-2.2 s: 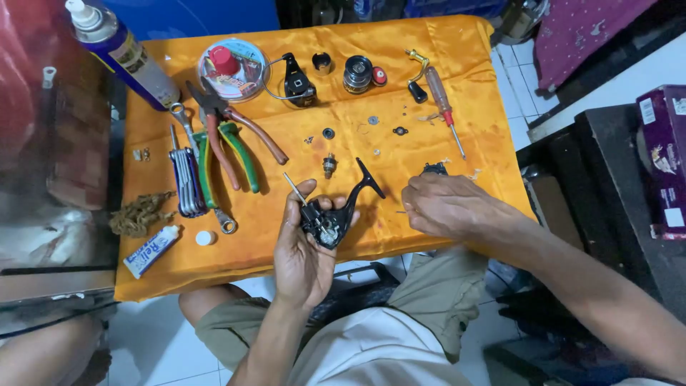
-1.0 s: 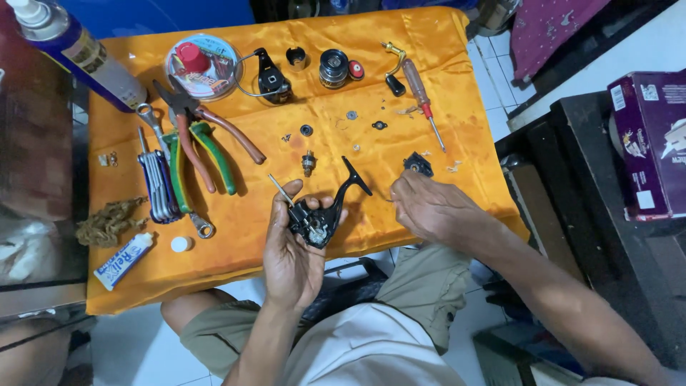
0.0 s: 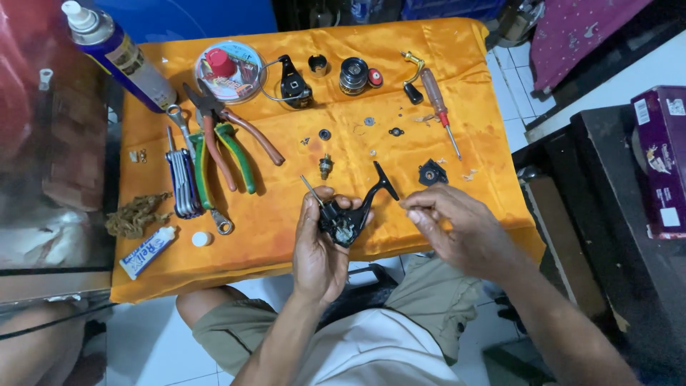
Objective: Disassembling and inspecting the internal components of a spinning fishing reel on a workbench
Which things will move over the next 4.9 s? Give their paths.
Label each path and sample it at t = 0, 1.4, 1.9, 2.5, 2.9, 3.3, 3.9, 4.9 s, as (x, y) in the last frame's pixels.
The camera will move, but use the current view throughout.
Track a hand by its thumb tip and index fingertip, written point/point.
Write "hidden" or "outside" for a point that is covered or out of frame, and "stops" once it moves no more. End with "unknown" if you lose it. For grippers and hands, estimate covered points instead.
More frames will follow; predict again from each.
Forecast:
left hand: (312, 203)/(330, 190) (325, 198)/(345, 199) (330, 204)/(353, 209) (328, 205)/(353, 206) (328, 204)/(355, 203) (335, 204)/(362, 192) (340, 198)/(362, 186) (336, 195)/(358, 185)
right hand: (412, 214)/(401, 205) (373, 239)/(361, 229) (373, 224)/(363, 217) (367, 224)/(354, 225) (370, 228)/(357, 225) (374, 226)/(356, 224) (367, 228)/(351, 220) (366, 227)/(359, 224)

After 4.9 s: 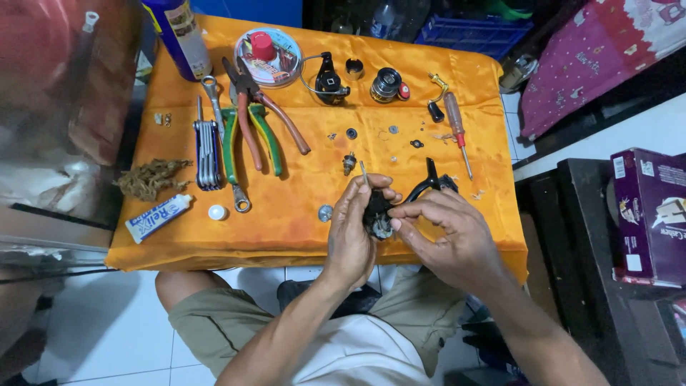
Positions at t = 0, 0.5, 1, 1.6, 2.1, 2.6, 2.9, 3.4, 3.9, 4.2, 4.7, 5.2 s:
left hand: (365, 188)/(387, 181) (353, 185)/(371, 173) (350, 184)/(366, 164) (357, 190)/(377, 180) (355, 196)/(376, 177) (354, 196)/(374, 176) (350, 194)/(369, 174) (341, 185)/(359, 169) (343, 185)/(367, 169) (345, 187)/(371, 171) (354, 194)/(378, 178) (362, 194)/(383, 179)
right hand: (395, 221)/(389, 216) (395, 233)/(387, 216) (395, 231)/(388, 215) (392, 233)/(396, 218) (391, 221)/(396, 216) (388, 219)/(391, 215) (387, 215)/(391, 210) (398, 222)/(392, 207) (390, 247)/(379, 234) (387, 240)/(377, 228) (387, 247)/(383, 227) (385, 244)/(386, 223)

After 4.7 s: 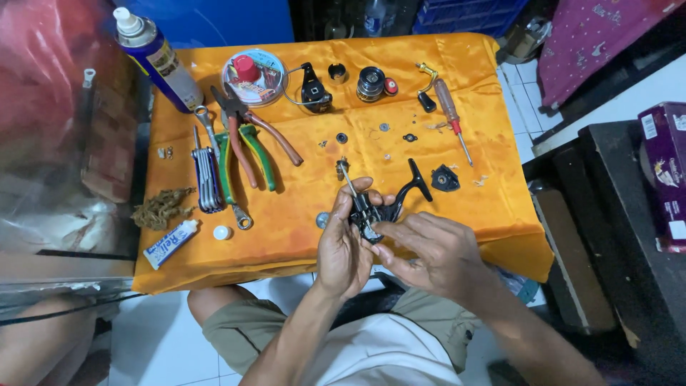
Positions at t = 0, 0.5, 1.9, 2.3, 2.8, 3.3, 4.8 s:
black spinning reel body: (371, 217) (371, 216) (366, 214) (364, 214) (364, 215) (362, 217) (321, 298)
left hand: (345, 201)/(367, 181) (351, 199)/(372, 181) (344, 196)/(365, 178) (332, 191)/(355, 177) (335, 191)/(349, 193) (332, 202)/(350, 187) (287, 278)/(306, 268)
right hand: (377, 250)/(372, 230) (376, 247)/(377, 226) (373, 244)/(365, 219) (379, 243)/(371, 233) (375, 245)/(373, 232) (375, 247)/(370, 235) (323, 209)/(316, 182)

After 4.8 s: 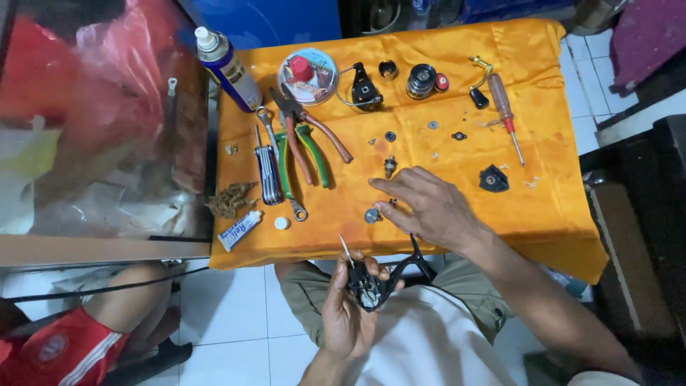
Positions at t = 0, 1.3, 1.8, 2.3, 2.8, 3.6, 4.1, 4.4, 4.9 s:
black spinning reel body: (372, 286) (424, 241) (338, 228) (360, 233) stops
blue and white grease tube: (239, 229) (239, 229) (239, 229) (239, 229) (239, 229) (239, 229) (239, 229) (248, 224) (281, 274)
left hand: (343, 267)/(361, 259) (394, 231)/(412, 208) (305, 236)/(315, 203) (338, 243)/(336, 210) (329, 239)/(335, 204) (300, 246)/(280, 227) (260, 225)/(239, 215) (259, 216)/(242, 212) (293, 271)/(291, 261)
right hand: (377, 207)/(371, 182) (472, 224)/(471, 197) (379, 217)/(378, 191) (404, 229)/(409, 213) (405, 219)/(412, 200) (406, 222)/(418, 199) (389, 233)/(390, 207) (382, 235)/(380, 209) (374, 272)/(370, 248)

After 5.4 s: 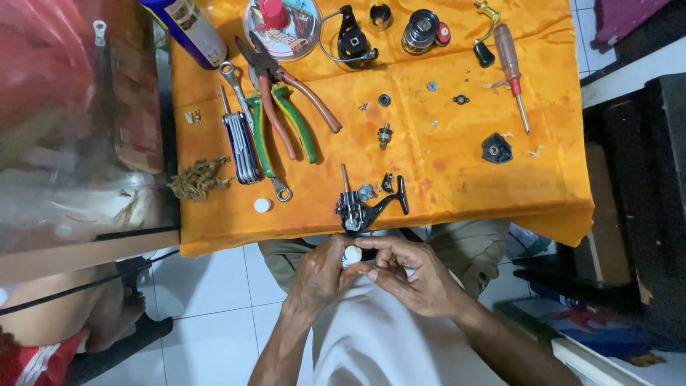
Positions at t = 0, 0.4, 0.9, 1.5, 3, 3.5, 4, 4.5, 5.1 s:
blue and white grease tube: (352, 257) (350, 252) (347, 253) (344, 250) (236, 247) (241, 246) (325, 262) (346, 255) (344, 254)
left hand: (365, 267)/(352, 248) (364, 263)/(350, 243) (362, 262)/(347, 238) (361, 256)/(341, 241) (264, 255)/(233, 242) (269, 255)/(238, 242) (355, 282)/(321, 252) (373, 273)/(332, 258) (372, 270)/(333, 255)
right hand: (370, 270)/(375, 270) (372, 268)/(362, 249) (371, 273)/(385, 275) (366, 271)/(355, 240) (365, 246)/(356, 211) (376, 238)/(370, 208) (378, 270)/(364, 239) (373, 281)/(361, 243) (371, 283)/(356, 243)

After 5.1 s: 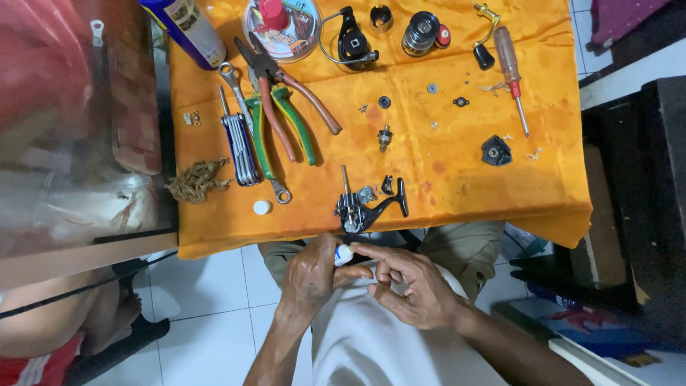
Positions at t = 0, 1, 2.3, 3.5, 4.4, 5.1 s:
blue and white grease tube: (343, 255) (205, 229) stops
left hand: (371, 271)/(332, 256) (239, 227)/(187, 219) (204, 214)/(181, 213) (335, 218)/(325, 201) (348, 217)/(334, 199) (353, 232)/(326, 197)
right hand: (370, 284)/(356, 245) (369, 247)/(363, 225) (367, 242)/(368, 199) (366, 252)/(393, 196) (369, 230)/(376, 191) (371, 199)/(368, 179)

